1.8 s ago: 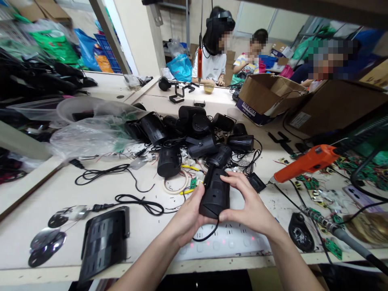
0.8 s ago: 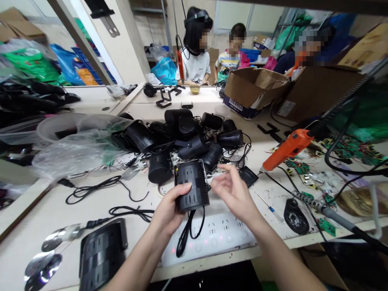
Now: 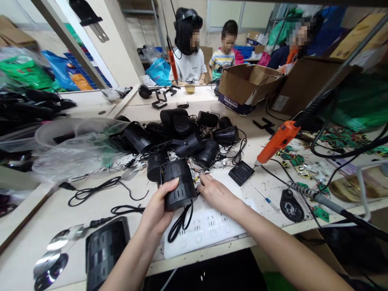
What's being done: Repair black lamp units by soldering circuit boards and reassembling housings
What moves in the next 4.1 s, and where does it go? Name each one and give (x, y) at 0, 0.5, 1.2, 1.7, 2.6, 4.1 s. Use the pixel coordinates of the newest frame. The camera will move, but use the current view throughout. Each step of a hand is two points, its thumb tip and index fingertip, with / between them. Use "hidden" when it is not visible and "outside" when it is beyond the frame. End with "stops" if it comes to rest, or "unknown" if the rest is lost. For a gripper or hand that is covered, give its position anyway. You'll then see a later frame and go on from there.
black lamp unit housing with circuit board: (178, 189) (193, 247) (274, 278) (262, 258) (256, 268) (199, 184)
black curved lamp cover: (178, 182) (195, 243) hidden hidden hidden (196, 176)
bundled black lamp power cord with plug: (179, 224) (264, 218) (261, 228) (249, 228) (245, 229) (191, 226)
left hand: (179, 181)/(178, 177) (194, 231)/(196, 232) (269, 250)/(280, 268) (256, 237)/(264, 248) (255, 243)/(265, 264) (203, 178)/(202, 170)
right hand: (205, 187)/(199, 194) (267, 191)/(261, 191) (254, 209)/(243, 210) (244, 211)/(237, 216) (235, 214)/(236, 210) (209, 202)/(213, 168)

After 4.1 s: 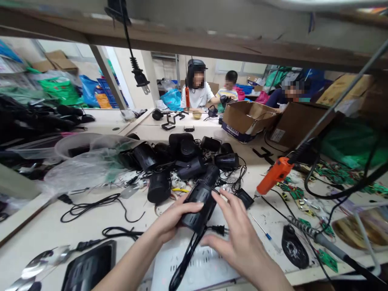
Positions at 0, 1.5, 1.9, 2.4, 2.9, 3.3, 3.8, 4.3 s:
black lamp unit housing with circuit board: (199, 210) (195, 230) (196, 221) (198, 218) (193, 217) (192, 206) (202, 220) (200, 220)
black curved lamp cover: (198, 202) (215, 219) (256, 221) (264, 212) stops
bundled black lamp power cord with plug: (186, 260) (173, 263) (174, 261) (175, 255) (175, 252) (223, 244) (219, 256) (217, 260)
lamp motor module with round black disc: hidden hidden (200, 215) (200, 214) (195, 215) (195, 201) (206, 215) (204, 216)
left hand: (203, 205)/(203, 195) (199, 264)/(201, 196) (185, 256)/(193, 195) (193, 241)/(195, 192) (186, 242)/(190, 192) (182, 196)/(194, 191) (193, 205)/(203, 206) (193, 204)/(202, 204)
right hand: (207, 232)/(214, 195) (218, 242)/(219, 201) (253, 233)/(257, 210) (251, 226)/(246, 217) (215, 220)/(211, 225) (254, 237)/(246, 236) (248, 248)/(236, 250) (250, 258)/(234, 255)

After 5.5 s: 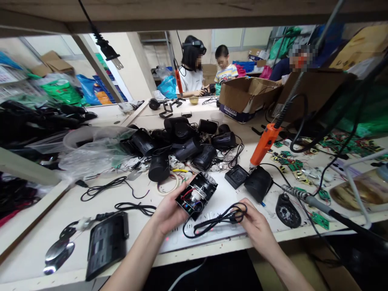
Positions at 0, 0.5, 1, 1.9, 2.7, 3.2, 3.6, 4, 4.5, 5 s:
black lamp unit housing with circuit board: (197, 196) (195, 189) (197, 195) (183, 222) (182, 206) (198, 191) (196, 189) (200, 190) (199, 192) (196, 193)
bundled black lamp power cord with plug: (216, 221) (209, 211) (187, 222) hidden hidden hidden hidden hidden hidden hidden
lamp motor module with round black disc: (199, 192) (198, 186) (199, 192) (195, 206) (195, 192) (203, 185) (219, 188) (221, 190) (221, 188) (215, 184)
left hand: (188, 183)/(197, 177) (187, 179)/(195, 172) (187, 182)/(194, 171) (177, 200)/(188, 187) (179, 190)/(188, 182) (194, 174)/(200, 177) (195, 178)/(195, 178) (201, 187)/(207, 176) (195, 188)/(206, 182) (191, 197)/(192, 193)
right hand: (234, 212)/(231, 218) (234, 211)/(232, 209) (206, 203)/(202, 204) (200, 240)/(186, 235) (198, 222)/(182, 214) (215, 190)/(212, 194) (230, 191)/(229, 195) (234, 194)/(230, 197) (233, 191)/(229, 195) (222, 192)/(218, 196)

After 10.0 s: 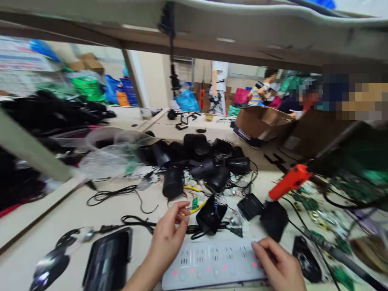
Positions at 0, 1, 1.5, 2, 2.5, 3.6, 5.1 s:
lamp motor module with round black disc: hidden hidden (237, 218) (233, 215) (234, 215) (226, 224) (234, 219)
left hand: (190, 214)/(191, 206) (211, 230)/(209, 223) (207, 228)/(210, 225) (212, 214)/(216, 202) (215, 213)/(227, 211) (208, 220)/(209, 214) (212, 222)/(217, 222)
right hand: (254, 244)/(258, 260) (239, 218)/(240, 224) (248, 219)/(244, 226) (244, 224)/(239, 228) (245, 229)/(242, 232) (236, 240)/(231, 240) (243, 234)/(238, 233)

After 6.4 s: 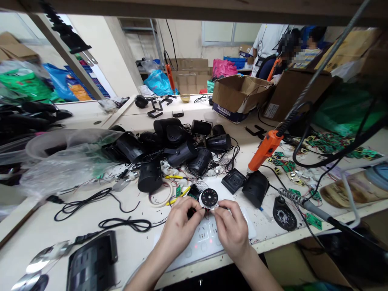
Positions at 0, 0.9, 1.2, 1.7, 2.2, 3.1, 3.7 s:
left hand: (202, 208)/(201, 216) (203, 212)/(201, 208) (203, 213)/(202, 209) (206, 213)/(203, 208) (204, 214)/(205, 216) (204, 211)/(204, 213) (206, 215)/(207, 218)

